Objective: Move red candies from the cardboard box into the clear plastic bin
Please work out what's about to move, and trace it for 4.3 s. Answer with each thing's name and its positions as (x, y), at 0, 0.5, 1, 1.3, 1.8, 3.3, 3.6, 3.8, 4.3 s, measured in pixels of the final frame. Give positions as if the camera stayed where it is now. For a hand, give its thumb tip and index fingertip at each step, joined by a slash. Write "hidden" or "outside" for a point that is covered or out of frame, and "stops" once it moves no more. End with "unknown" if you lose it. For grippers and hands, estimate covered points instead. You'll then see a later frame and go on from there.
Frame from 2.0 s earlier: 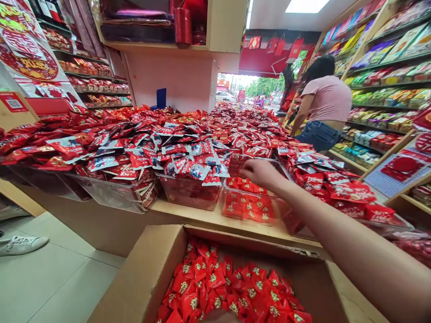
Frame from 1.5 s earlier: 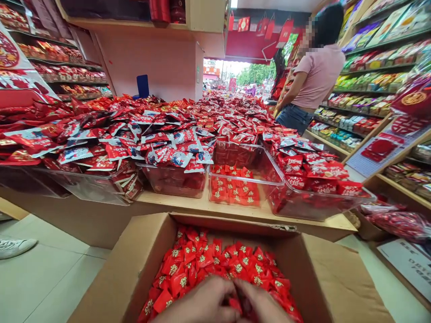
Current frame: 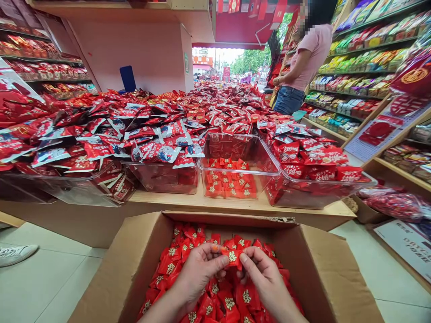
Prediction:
red candy with gold character: (232, 257) (235, 261) (228, 259) (230, 270) (225, 255) hidden hidden hidden hidden
red candy with gold character: hidden hidden hidden hidden hidden hidden hidden (219, 257) (229, 254)
left hand: (230, 257)/(225, 252) (230, 257)/(221, 256) (230, 255)/(224, 244) (235, 266)/(229, 241) (234, 262)/(234, 250) unknown
right hand: (242, 256)/(240, 263) (246, 257)/(245, 266) (236, 288)/(224, 283) (239, 266)/(233, 257) (237, 272)/(237, 245) (228, 153)/(228, 154) (234, 276)/(224, 262) (225, 263)/(222, 246) (237, 249)/(235, 252)

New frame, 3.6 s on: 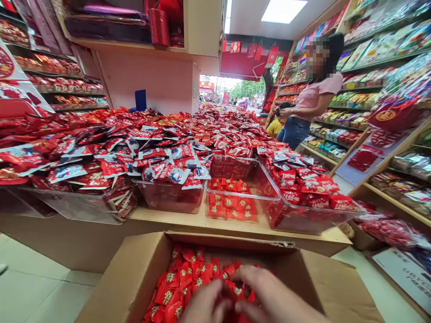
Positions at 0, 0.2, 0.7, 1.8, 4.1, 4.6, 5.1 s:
red candy with gold character: hidden (223, 282) (235, 279) (224, 275) hidden hidden hidden
left hand: (230, 305)/(232, 298) (229, 278)/(227, 262) (229, 271)/(226, 274) (231, 275)/(224, 266) unknown
right hand: (240, 305)/(230, 288) (230, 290)/(226, 270) (243, 274)/(240, 278) (236, 279)/(238, 283) (241, 172)/(242, 174) unknown

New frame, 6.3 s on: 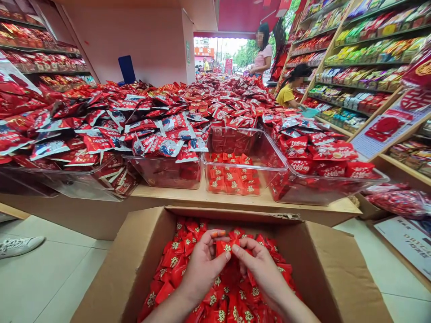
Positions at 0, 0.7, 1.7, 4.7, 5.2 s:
left hand: (232, 253)/(223, 235) (223, 235)/(224, 235) (228, 245)/(225, 243) unknown

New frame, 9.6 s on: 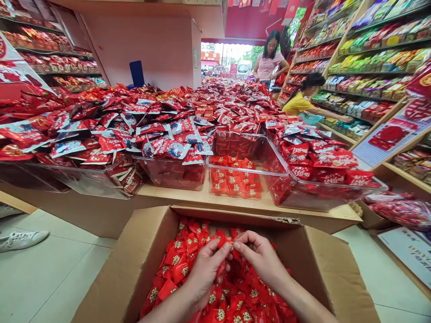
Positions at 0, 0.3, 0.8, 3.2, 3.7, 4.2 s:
left hand: (229, 243)/(231, 248) (227, 239)/(228, 245) (236, 253)/(231, 244) unknown
right hand: (234, 242)/(236, 248) (236, 241)/(239, 249) (235, 244)/(239, 247) (223, 152)/(222, 156) (218, 157)/(217, 158) (220, 144)/(218, 146)

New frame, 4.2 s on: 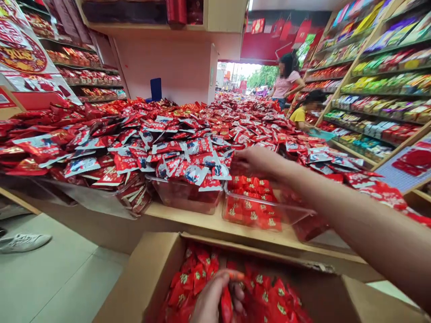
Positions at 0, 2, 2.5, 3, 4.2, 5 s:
red candy with gold character: hidden hidden hidden hidden (259, 300) (281, 288)
right hand: (241, 167)/(238, 169) (258, 182)/(263, 184) unknown

